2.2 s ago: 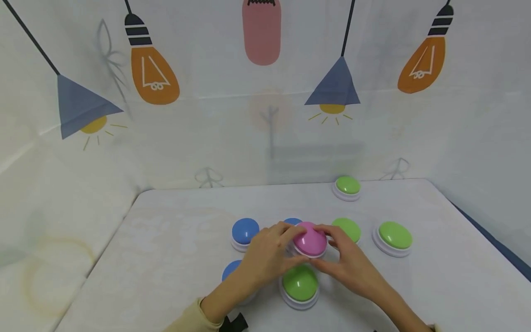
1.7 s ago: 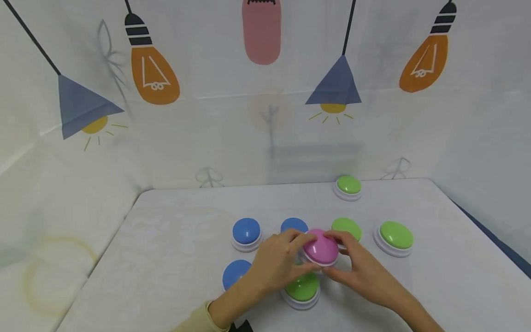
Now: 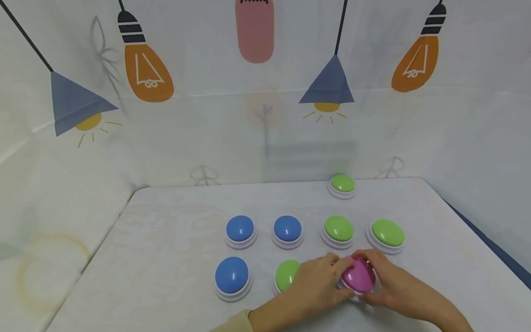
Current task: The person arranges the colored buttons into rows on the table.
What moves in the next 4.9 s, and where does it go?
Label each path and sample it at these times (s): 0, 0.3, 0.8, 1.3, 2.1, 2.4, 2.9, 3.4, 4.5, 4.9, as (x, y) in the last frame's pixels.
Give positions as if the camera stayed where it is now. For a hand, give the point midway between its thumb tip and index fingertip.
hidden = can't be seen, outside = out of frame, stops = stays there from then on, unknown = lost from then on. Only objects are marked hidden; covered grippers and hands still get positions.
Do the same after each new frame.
left hand: (357, 281) (358, 287) (358, 293) (358, 292) (356, 291) (353, 286) (350, 283) (353, 267) (343, 209) (346, 189)
right hand: (356, 282) (357, 288) (360, 290) (359, 290) (355, 288) (354, 285) (353, 276) (361, 255) (367, 210) (364, 189)

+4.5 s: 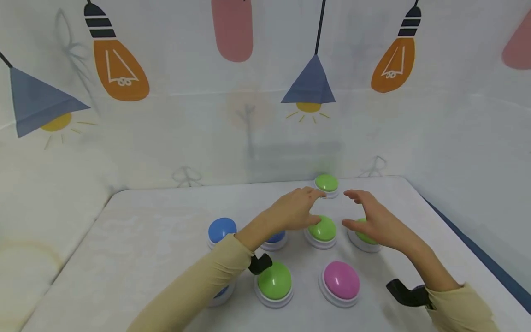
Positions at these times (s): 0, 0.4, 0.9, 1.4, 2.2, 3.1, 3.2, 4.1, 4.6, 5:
left hand: (325, 209) (328, 188) (328, 180) (324, 184) (327, 186) (326, 187) (326, 187) (326, 189) (325, 192) (327, 196)
right hand: (348, 210) (346, 189) (340, 183) (337, 183) (331, 186) (333, 187) (333, 187) (331, 190) (331, 191) (333, 196)

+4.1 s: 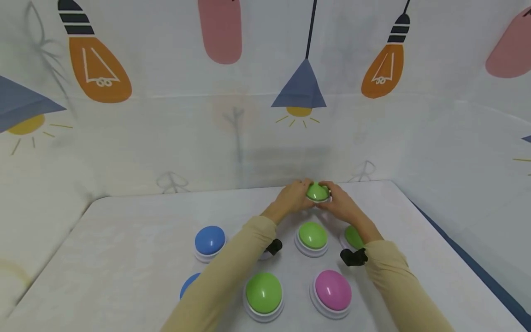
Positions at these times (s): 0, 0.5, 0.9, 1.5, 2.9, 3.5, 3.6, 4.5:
green button with white base: (318, 194) (317, 195) (319, 200) (324, 209) (366, 254) (387, 280) (389, 283) (391, 293)
left hand: (316, 194) (316, 197) (318, 202) (322, 211) (365, 257) (389, 285) (389, 289) (388, 297)
right hand: (322, 195) (322, 197) (324, 202) (329, 212) (371, 259) (393, 286) (394, 290) (396, 303)

